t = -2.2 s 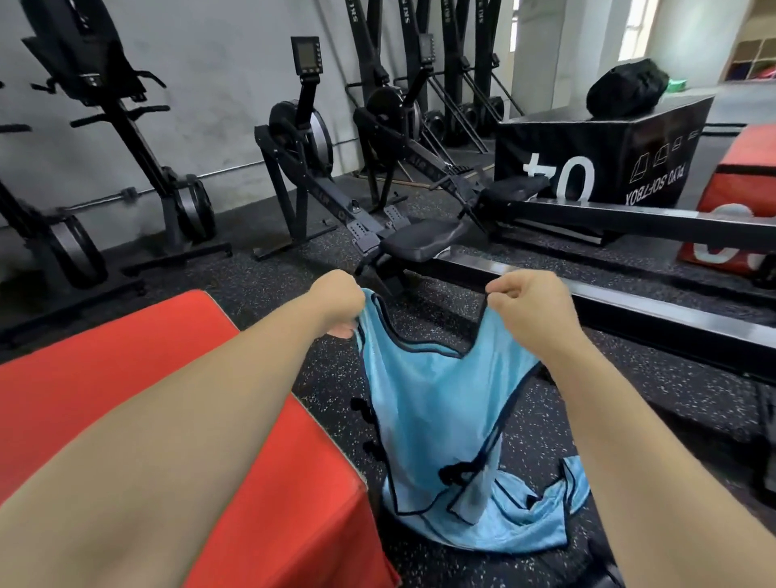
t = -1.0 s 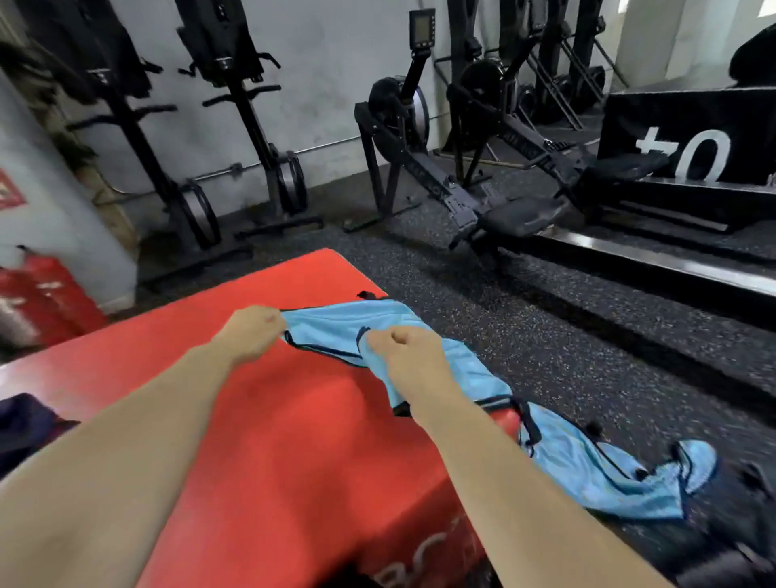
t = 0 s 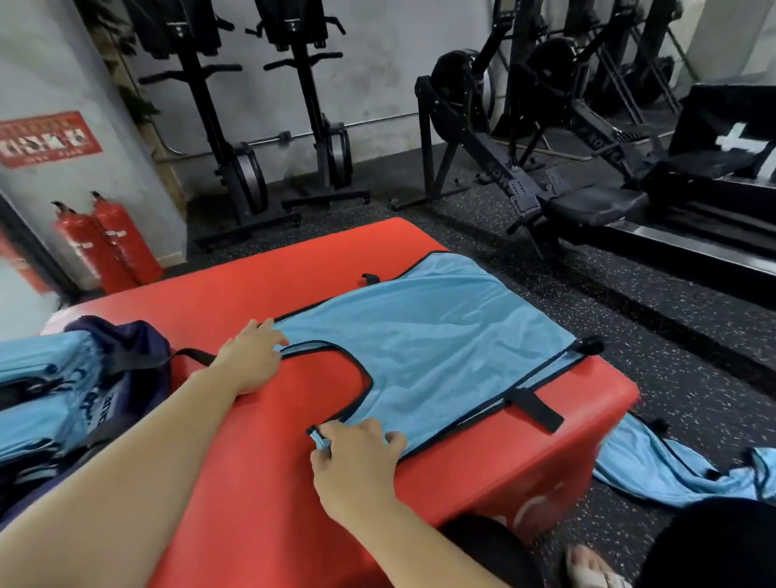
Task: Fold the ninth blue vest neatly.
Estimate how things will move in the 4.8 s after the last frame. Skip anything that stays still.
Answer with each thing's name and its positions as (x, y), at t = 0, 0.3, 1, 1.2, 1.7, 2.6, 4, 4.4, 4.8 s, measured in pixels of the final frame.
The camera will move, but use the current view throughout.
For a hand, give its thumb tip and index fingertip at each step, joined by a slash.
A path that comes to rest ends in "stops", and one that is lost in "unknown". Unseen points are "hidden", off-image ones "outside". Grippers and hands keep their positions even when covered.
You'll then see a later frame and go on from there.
light blue vest with black trim: (443, 339) (435, 349) (418, 365) (415, 359) (418, 352) (448, 353) (448, 364) stops
left hand: (274, 350)/(288, 340) (363, 378)/(368, 359) (267, 422)/(304, 381) (366, 410)/(376, 391) (458, 422)/(448, 422) (447, 449)/(436, 432) (460, 453)/(458, 447) (432, 444)/(442, 434) (449, 440)/(466, 440)
right hand: (322, 439)/(317, 438) (327, 467)/(313, 467) (393, 461)/(385, 441) (474, 387)/(460, 381) (572, 344)/(583, 346) (608, 353)/(614, 353) (547, 391)/(533, 395) (529, 400)/(527, 398) (544, 408)/(538, 404)

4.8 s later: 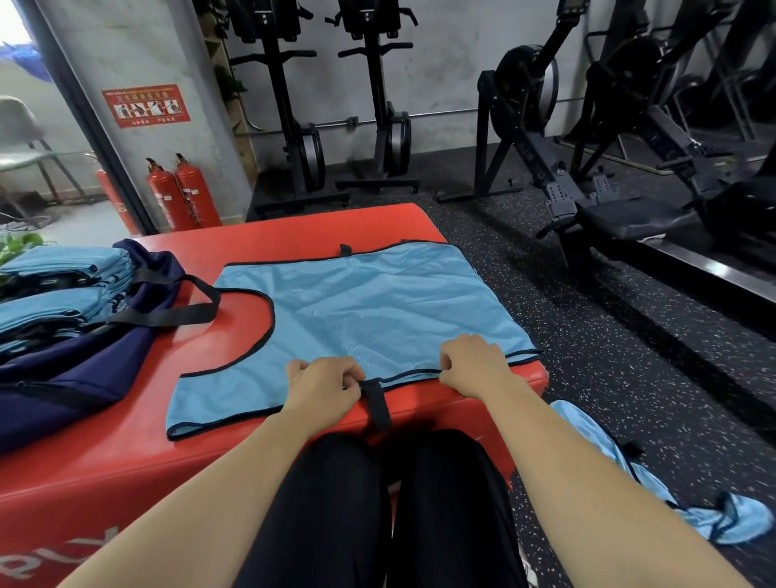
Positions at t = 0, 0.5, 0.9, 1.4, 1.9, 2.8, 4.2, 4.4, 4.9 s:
light blue vest with black trim: (370, 318) (370, 319) (361, 327) (367, 333) (340, 328) (380, 324) (369, 326) (369, 324) (358, 324)
left hand: (349, 375)/(364, 378) (344, 389)/(352, 387) (305, 409)/(301, 407) (346, 346)/(334, 312) (328, 350)/(301, 317) (339, 269)/(345, 261) (340, 259)/(340, 252) (340, 256)/(341, 236) (359, 321)/(343, 298)
right hand: (448, 373)/(443, 369) (461, 370)/(454, 369) (424, 386)/(416, 382) (415, 343)/(432, 311) (367, 340)/(385, 309) (451, 259)/(457, 263) (414, 267)/(432, 253) (417, 266)/(436, 253) (439, 304)/(462, 288)

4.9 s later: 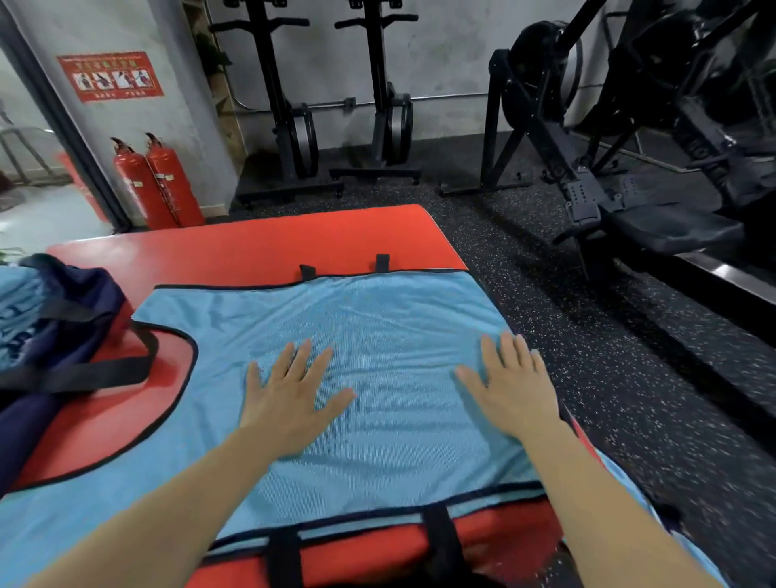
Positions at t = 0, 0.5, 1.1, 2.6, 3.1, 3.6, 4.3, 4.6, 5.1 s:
light blue vest with black trim: (346, 388) (323, 403) (309, 425) (335, 397) (327, 468) (316, 490) (328, 483) (343, 466) (335, 416)
left hand: (347, 393)/(327, 344) (300, 472)/(283, 403) (264, 539)/(269, 467) (243, 270)/(242, 266) (214, 416)/(219, 410) (167, 544)/(181, 547) (310, 435)/(333, 425) (285, 385)/(304, 374) (270, 348)/(280, 334)
right hand: (460, 367)/(485, 332) (441, 445)/(467, 388) (484, 505)/(475, 447) (457, 271)/(452, 263) (516, 392)/(505, 394) (553, 491)/(535, 493) (469, 428)/(482, 403) (530, 374)/(515, 351) (499, 332)/(483, 314)

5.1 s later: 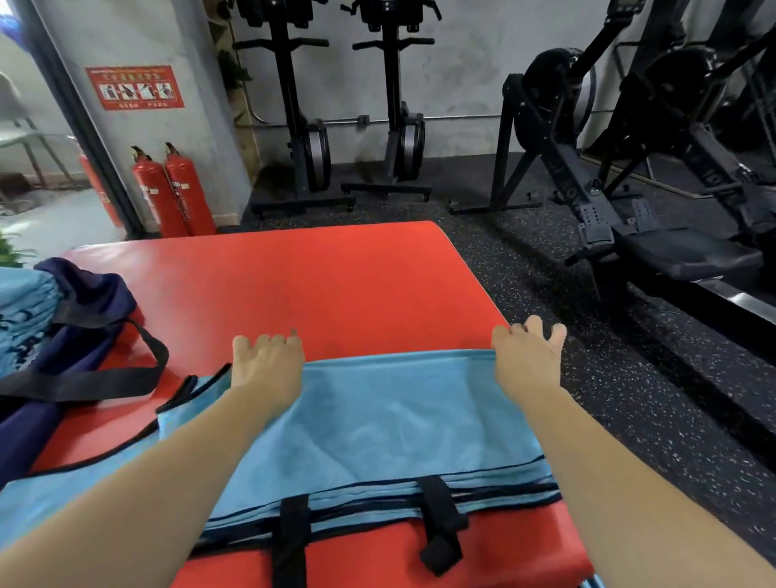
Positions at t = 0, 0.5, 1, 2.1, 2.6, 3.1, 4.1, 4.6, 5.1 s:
light blue vest with black trim: (346, 436) (344, 431) (337, 431) (315, 451) (320, 455) (316, 459) (334, 478) (366, 453) (388, 439)
left hand: (281, 362)/(292, 348) (355, 394)/(349, 357) (270, 465)/(234, 412) (40, 419)/outside (34, 517)/outside outside (165, 420)/(142, 372) (225, 430)/(220, 363) (277, 417)/(276, 411)
right hand: (516, 355)/(500, 336) (425, 382)/(454, 349) (393, 397)/(433, 356) (153, 507)/(197, 461) (146, 567)/(183, 462) (119, 581)/(137, 519) (250, 443)/(241, 452) (299, 440)/(303, 440) (500, 416)/(499, 421)

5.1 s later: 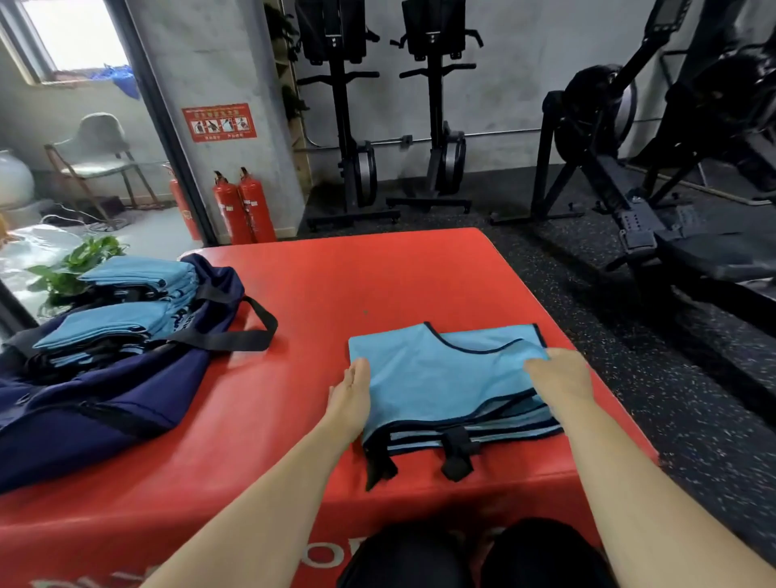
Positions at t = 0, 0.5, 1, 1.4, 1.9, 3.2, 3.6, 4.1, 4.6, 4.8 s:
light blue vest with black trim: (449, 382) (466, 385) (465, 387) (463, 388) (465, 398) (468, 390) (468, 393) (460, 380) (458, 384) (430, 383)
left hand: (371, 356)/(361, 363) (432, 402)/(403, 366) (425, 418)/(404, 369) (449, 413)/(428, 360) (471, 374)/(461, 330) (482, 418)/(476, 370) (499, 363)/(497, 358) (585, 364)/(546, 363) (493, 335)/(479, 332) (413, 386)/(403, 381)
right hand: (536, 370)/(536, 372) (563, 377)/(568, 388) (563, 389)/(578, 399) (562, 377)/(585, 347) (467, 366)/(487, 332) (565, 402)/(595, 402) (572, 388)/(587, 391) (529, 368)/(585, 351) (541, 369)/(544, 346) (462, 366)/(464, 348)

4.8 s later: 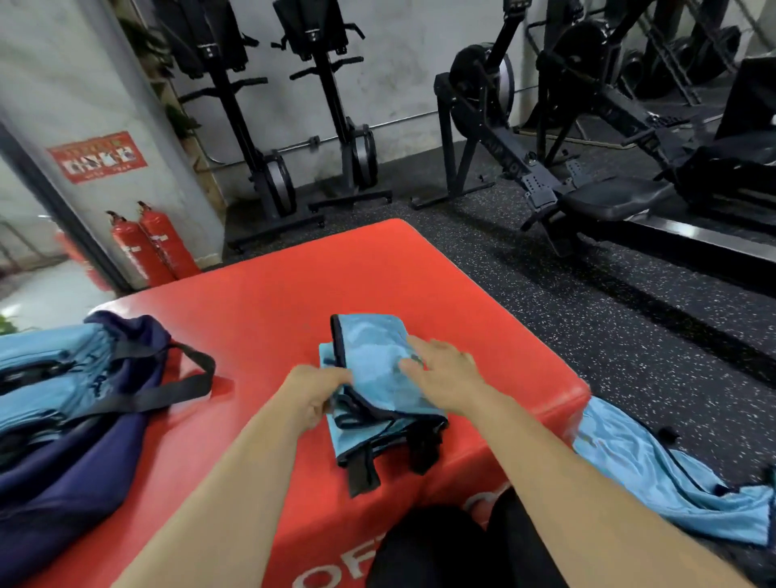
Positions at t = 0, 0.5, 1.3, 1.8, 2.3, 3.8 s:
light blue vest with black trim: (378, 382) (361, 389) (362, 370) (366, 396) (358, 399) outside
left hand: (363, 389)/(352, 387) (328, 400)/(307, 400) (333, 336)/(329, 330) (328, 437)/(341, 422) (346, 414)/(310, 430) outside
right hand: (404, 357)/(404, 339) (379, 400)/(389, 379) (383, 340)/(386, 321) (432, 380)/(407, 376) (400, 401)/(381, 401) (6, 421)/(27, 395)

